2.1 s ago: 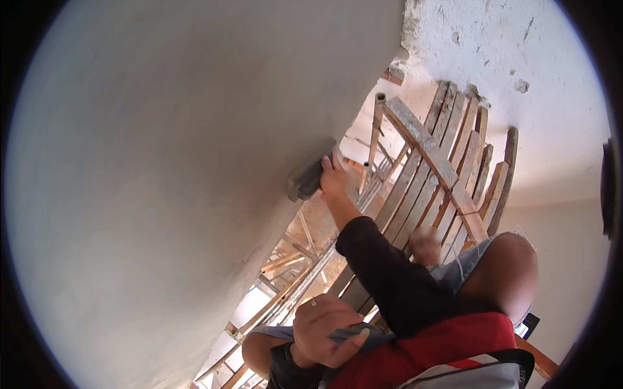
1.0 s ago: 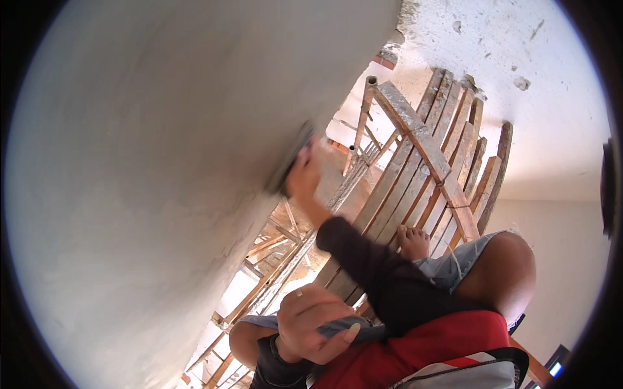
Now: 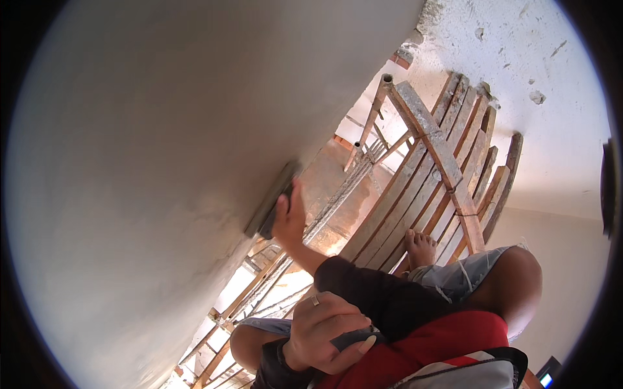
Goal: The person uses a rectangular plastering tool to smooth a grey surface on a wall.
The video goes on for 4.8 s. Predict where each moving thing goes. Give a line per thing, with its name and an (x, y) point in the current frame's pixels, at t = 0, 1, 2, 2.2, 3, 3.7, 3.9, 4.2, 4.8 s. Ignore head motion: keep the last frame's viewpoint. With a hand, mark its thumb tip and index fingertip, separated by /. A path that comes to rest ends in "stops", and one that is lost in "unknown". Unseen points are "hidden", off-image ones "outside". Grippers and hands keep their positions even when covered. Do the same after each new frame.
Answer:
grey rectangular plastering float: (273, 200) (344, 102) (301, 138) (288, 160) (232, 227) (265, 193) (334, 126) (289, 188) (323, 152)
left hand: (369, 338)/(365, 322) (367, 350)/(364, 331) (367, 351)/(370, 337) (371, 357)/(375, 342) (369, 350)/(372, 336) (369, 345)/(371, 329) (367, 356)/(367, 341) (371, 358)/(372, 344) (370, 358)/(370, 345)
right hand: (282, 197)/(295, 178) (362, 88)/(367, 83) (319, 125)/(330, 112) (310, 144)/(323, 128) (244, 225)/(256, 198) (277, 189)/(290, 166) (349, 115)/(360, 103) (302, 178)/(313, 166) (320, 150)/(329, 138)

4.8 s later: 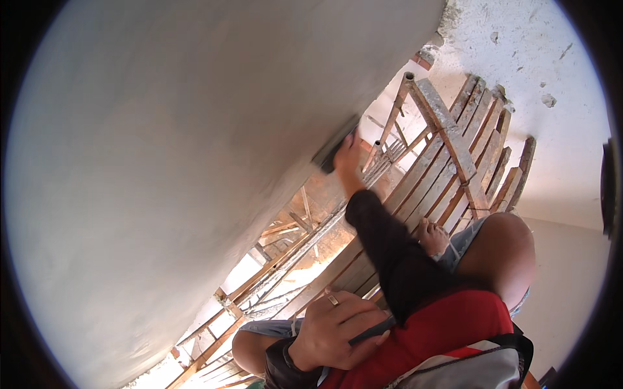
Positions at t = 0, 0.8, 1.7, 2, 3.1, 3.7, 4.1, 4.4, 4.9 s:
grey rectangular plastering float: (335, 144) (298, 181) (387, 71) (338, 112) (351, 79) (317, 136) (367, 90) (286, 188) (286, 183)
left hand: (375, 331)/(376, 315) (399, 292)/(401, 272) (410, 268)/(407, 243) (411, 259)/(414, 235) (411, 264)/(414, 242) (417, 279)/(413, 260) (408, 302)/(401, 285) (413, 314)/(414, 293) (381, 344)/(378, 331)
right hand: (332, 141)/(341, 131) (312, 174)/(322, 161) (395, 64)/(398, 60) (352, 105)/(359, 93) (364, 72)/(372, 60) (332, 130)/(340, 117) (379, 83)/(383, 79) (303, 178)/(312, 166) (298, 169)/(309, 159)

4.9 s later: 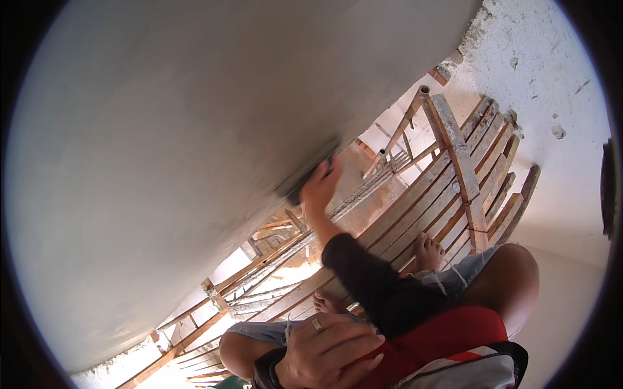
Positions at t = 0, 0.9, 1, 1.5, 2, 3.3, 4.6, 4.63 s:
grey rectangular plastering float: (308, 172) (267, 213) (310, 169) (267, 214) (343, 156) (257, 278) (246, 265) (243, 267)
left hand: (381, 355)/(383, 341) (370, 349)/(372, 339) (360, 352)/(361, 342) (372, 363)/(375, 352) (368, 372)/(369, 358) (227, 381)/(219, 368) (239, 276)/(237, 263) (236, 278)/(234, 265)
right hand: (323, 161)/(336, 153) (279, 206)/(293, 195) (329, 157)/(341, 151) (283, 205)/(292, 200) (354, 150)/(363, 148) (262, 282)/(262, 266) (298, 282)/(291, 259) (299, 303)/(292, 282)

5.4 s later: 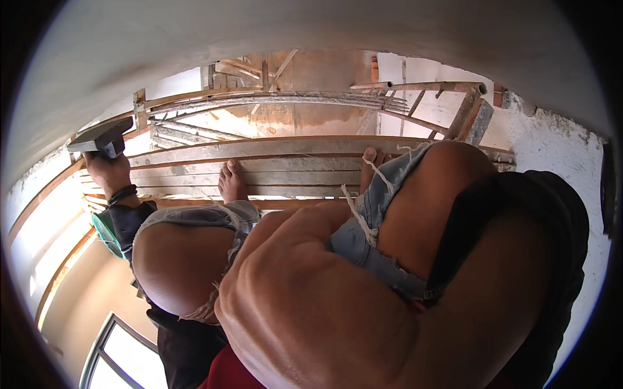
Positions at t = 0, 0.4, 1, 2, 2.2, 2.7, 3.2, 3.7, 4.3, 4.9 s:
grey rectangular plastering float: (101, 137) (47, 150) (242, 58) (193, 65) (236, 55) (196, 67) (172, 70) (208, 59) (171, 73) (169, 71)
left hand: (87, 146)/(88, 132) (52, 156)/(46, 156) (221, 70)/(213, 76) (184, 75)/(177, 79) (218, 66)/(211, 69) (186, 75)/(180, 79) (160, 82)/(156, 85) (193, 70)/(183, 73) (159, 83)/(156, 85) (158, 81)/(153, 84)
right hand: (299, 274)/(304, 258) (352, 268)/(356, 253) (378, 235)/(373, 225) (352, 166)/(351, 150) (346, 162)/(348, 149) (316, 169)/(316, 157) (334, 180)/(330, 168) (321, 190)/(313, 178) (317, 196)/(305, 182) (323, 204)/(306, 191)

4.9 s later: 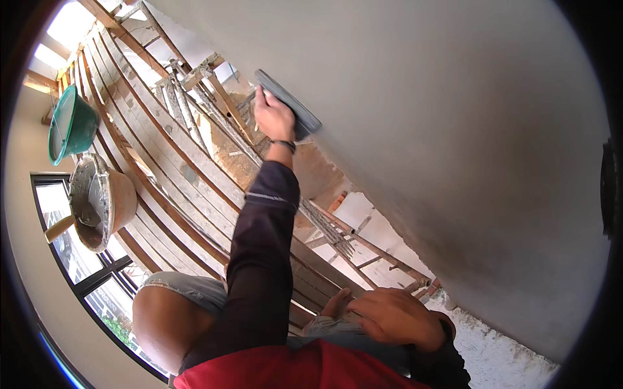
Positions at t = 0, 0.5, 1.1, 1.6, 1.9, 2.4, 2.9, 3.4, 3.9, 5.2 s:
grey rectangular plastering float: (289, 103) (309, 103) (277, 83) (284, 81) (348, 153) (303, 115) (290, 104) (323, 124) (357, 144) (308, 88)
left hand: (275, 98)/(265, 90) (294, 98)/(278, 86) (262, 77)/(252, 71) (263, 72)/(251, 64) (327, 140)/(311, 125) (285, 104)/(271, 92) (277, 97)/(265, 89) (311, 119)/(294, 105) (339, 135)/(320, 117) (295, 80)/(277, 66)
right hand: (362, 322)/(352, 309) (360, 328)/(348, 315) (364, 324)/(353, 310) (361, 325)/(349, 313) (357, 322)/(344, 309) (368, 321)/(356, 310) (372, 327)/(362, 313) (371, 333)/(360, 320) (368, 336)/(357, 325) (372, 336)/(362, 326)

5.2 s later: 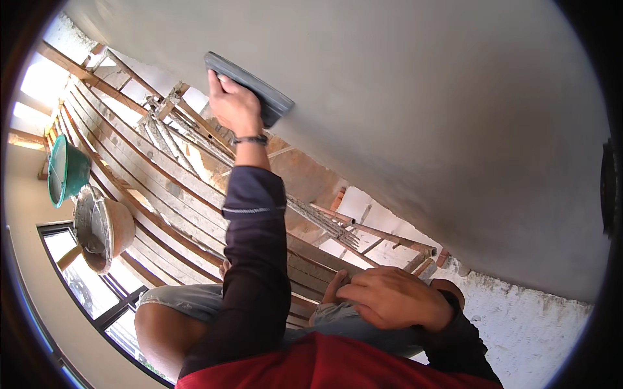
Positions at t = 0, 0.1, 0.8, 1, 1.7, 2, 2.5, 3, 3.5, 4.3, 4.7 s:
grey rectangular plastering float: (250, 87) (317, 122) (374, 167) (294, 123) (297, 137) (348, 161) (367, 167) (364, 167) (363, 170) (265, 118) (326, 153)
left hand: (236, 82)/(220, 76) (295, 115)/(271, 103) (352, 159)/(328, 145) (274, 117)/(256, 109) (284, 135)/(270, 129) (326, 152)/(308, 145) (340, 157)/(318, 149) (343, 161)/(322, 151) (335, 159)/(314, 150) (247, 113)/(234, 108) (298, 143)/(284, 136)
right hand: (360, 306)/(345, 296) (353, 303)/(343, 298) (354, 308)/(335, 299) (359, 304)/(343, 296) (354, 297)/(338, 286) (350, 290)/(334, 279) (351, 294)/(338, 285) (349, 290)/(335, 282) (345, 290)/(334, 283) (351, 282)/(339, 272) (337, 283)/(320, 269)

